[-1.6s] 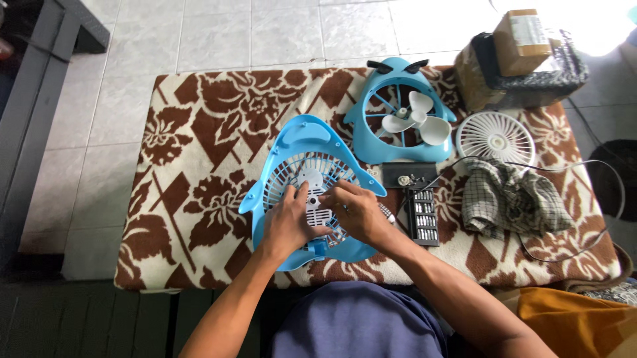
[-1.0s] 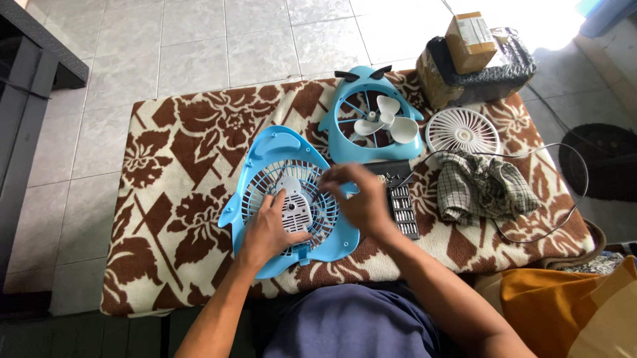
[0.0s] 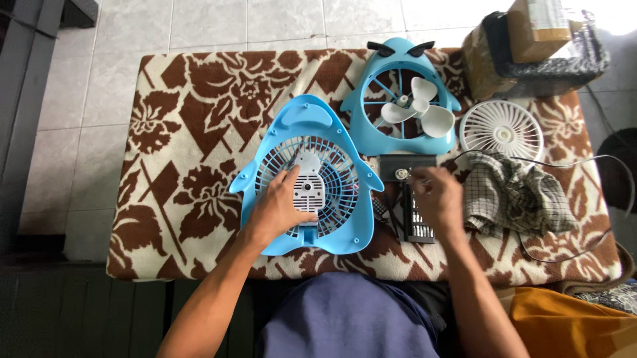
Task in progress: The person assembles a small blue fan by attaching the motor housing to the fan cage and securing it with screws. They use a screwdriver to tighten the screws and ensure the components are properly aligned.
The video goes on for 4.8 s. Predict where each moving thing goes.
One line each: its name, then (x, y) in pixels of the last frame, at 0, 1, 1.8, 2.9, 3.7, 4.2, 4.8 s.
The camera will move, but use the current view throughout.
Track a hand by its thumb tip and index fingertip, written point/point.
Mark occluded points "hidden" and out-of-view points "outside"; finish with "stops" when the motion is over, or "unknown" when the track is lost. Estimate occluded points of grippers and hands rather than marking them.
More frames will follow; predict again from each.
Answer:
left hand: (314, 220)/(294, 164) (318, 224)/(298, 168) (320, 216)/(294, 151) (314, 191)/(314, 183) (307, 156)/(307, 153) (304, 156)/(308, 157) (302, 155)/(306, 155)
right hand: (413, 178)/(411, 172) (414, 174)/(412, 165) (429, 165)/(425, 158) (322, 194)/(321, 187) (357, 176)/(359, 164) stops

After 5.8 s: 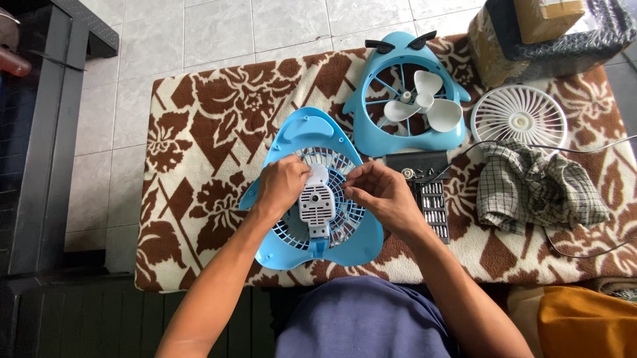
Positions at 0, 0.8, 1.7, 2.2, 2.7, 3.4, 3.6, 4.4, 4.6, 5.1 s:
left hand: (309, 173)/(308, 172) (307, 172)/(309, 171) (307, 180)/(307, 177) (299, 180)/(306, 170) (286, 185)/(285, 171) (283, 183)/(284, 171) (283, 183)/(285, 173) (308, 192)/(314, 177) (332, 200)/(324, 181) (334, 198)/(329, 175)
right hand: (349, 191)/(350, 179) (350, 190)/(350, 178) (343, 186)/(342, 174) (327, 168)/(323, 153) (322, 173)/(310, 162) (319, 176)/(304, 169) (323, 177)/(303, 169) (374, 133)/(373, 117) (412, 163)/(414, 153) (401, 197)/(405, 190)

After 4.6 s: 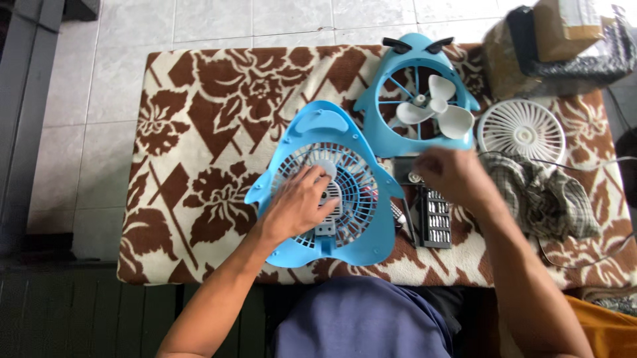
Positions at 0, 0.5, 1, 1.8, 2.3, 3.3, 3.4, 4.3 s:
thin black screwdriver: (410, 225) (409, 222) (434, 134) (316, 153) (315, 155) (316, 155) (315, 154) (309, 158)
left hand: (335, 201)/(327, 181) (336, 199)/(331, 175) (334, 196)/(325, 161) (335, 199)/(309, 148) (336, 199)/(311, 148) (338, 197)/(311, 152) (336, 197)/(313, 153) (334, 196)/(310, 148)
right hand: (415, 170)/(416, 160) (398, 202)/(401, 195) (430, 130)/(431, 111) (322, 150)/(319, 138) (320, 154)/(317, 143) (319, 154)/(316, 144) (316, 158)/(319, 147) (318, 155)/(333, 153)

